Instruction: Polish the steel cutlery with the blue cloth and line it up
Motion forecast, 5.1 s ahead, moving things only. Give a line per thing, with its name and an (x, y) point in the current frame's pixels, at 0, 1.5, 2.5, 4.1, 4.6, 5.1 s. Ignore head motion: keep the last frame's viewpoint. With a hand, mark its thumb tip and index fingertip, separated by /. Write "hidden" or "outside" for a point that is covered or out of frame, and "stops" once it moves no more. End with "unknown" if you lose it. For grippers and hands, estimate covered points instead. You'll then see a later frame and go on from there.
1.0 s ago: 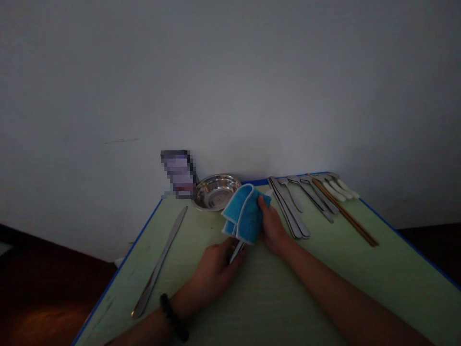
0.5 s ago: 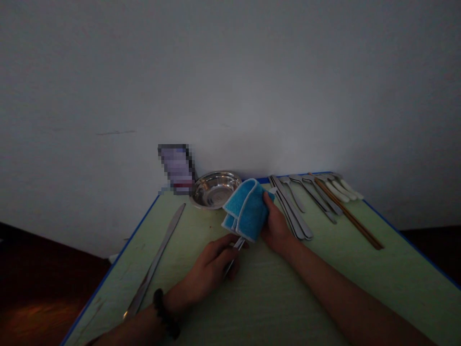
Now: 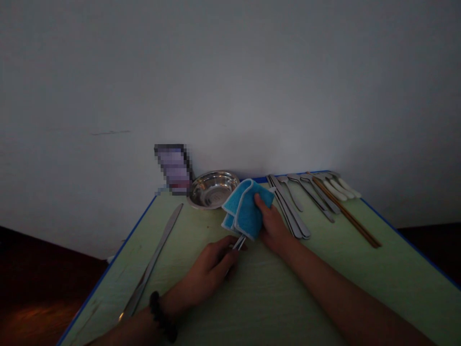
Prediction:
blue cloth: (246, 209) (235, 217) (243, 210) (247, 213) (257, 206) (249, 211)
left hand: (239, 250)/(247, 250) (243, 245)/(236, 268) (244, 255)/(239, 263) (242, 261)/(237, 270) (239, 267)/(238, 270) (242, 262)/(238, 277)
right hand: (256, 195)/(249, 196) (244, 202)/(239, 205) (256, 195)/(249, 197) (261, 196)/(254, 200) (278, 190)/(258, 192) (265, 193)/(256, 198)

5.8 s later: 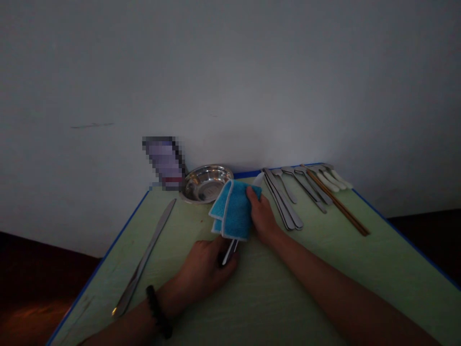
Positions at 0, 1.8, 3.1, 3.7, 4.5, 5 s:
steel table knife: (238, 228) (240, 214) (236, 220) stops
left hand: (235, 254)/(235, 257) (235, 231)/(234, 249) (231, 234)/(226, 255) (229, 240)/(234, 251) (233, 240)/(237, 248) (232, 242)/(238, 249)
right hand: (250, 189)/(244, 198) (247, 188)/(243, 194) (257, 183)/(241, 189) (246, 190)/(236, 196) (253, 185)/(242, 190) (247, 191)/(243, 193)

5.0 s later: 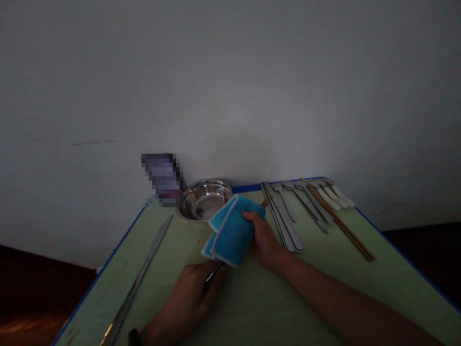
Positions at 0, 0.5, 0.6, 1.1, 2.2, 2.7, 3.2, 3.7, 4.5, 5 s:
blue cloth: (233, 230) (232, 226) (232, 227) (229, 230) (234, 225) (238, 220) (229, 229) (229, 230) (225, 232) (230, 226)
left hand: (229, 271)/(234, 277) (226, 267)/(231, 270) (230, 272)/(229, 274) (226, 262)/(221, 288) (230, 270)/(224, 288) (226, 268)/(230, 274) (225, 271)/(218, 297) (228, 274)/(222, 297) (221, 262)/(217, 292) (221, 275)/(207, 299)
right hand: (245, 212)/(241, 213) (254, 203)/(237, 209) (253, 204)/(236, 210) (243, 212)/(235, 212) (252, 206)/(240, 210) (253, 203)/(242, 206) (240, 212)/(233, 211) (243, 210)/(235, 212) (231, 223)/(228, 221) (242, 210)/(234, 212)

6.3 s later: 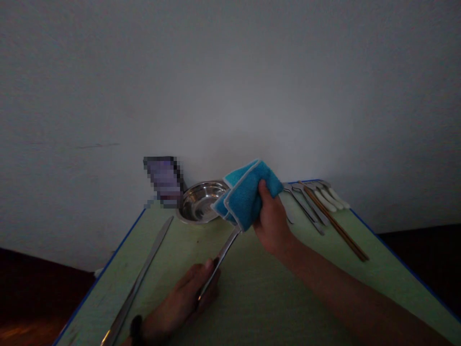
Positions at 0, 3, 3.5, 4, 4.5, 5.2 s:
blue cloth: (246, 193) hidden hidden hidden (230, 205) (231, 204)
steel table knife: (236, 233) (242, 220) (240, 218) (240, 218) stops
left hand: (215, 262)/(210, 302) (238, 231)/(236, 259) (238, 232)/(235, 257) (239, 233)/(237, 256) stops

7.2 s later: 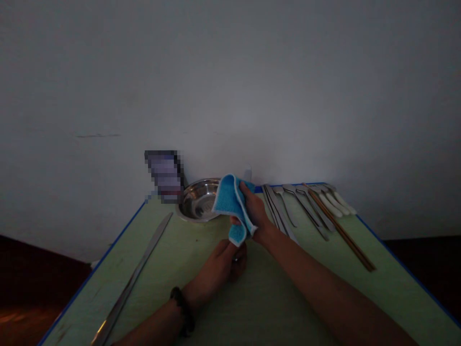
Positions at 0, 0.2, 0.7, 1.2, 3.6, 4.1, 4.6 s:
blue cloth: (233, 204) (233, 204) (233, 204) (233, 203) (238, 198) (253, 178) (230, 202)
steel table knife: (241, 222) (241, 222) (241, 222) (241, 222) (244, 218) (251, 218) (238, 219)
left hand: (243, 234)/(238, 257) (243, 234)/(238, 256) (246, 236)/(239, 260) (246, 237)/(240, 260) (248, 237)/(242, 265) (253, 245)/(250, 254) (244, 236)/(237, 254)
right hand: (241, 182)/(241, 201) (241, 182)/(241, 201) (240, 181)/(241, 201) (240, 180)/(240, 200) (247, 174)/(245, 195) (274, 157)/(258, 169) (249, 180)/(234, 191)

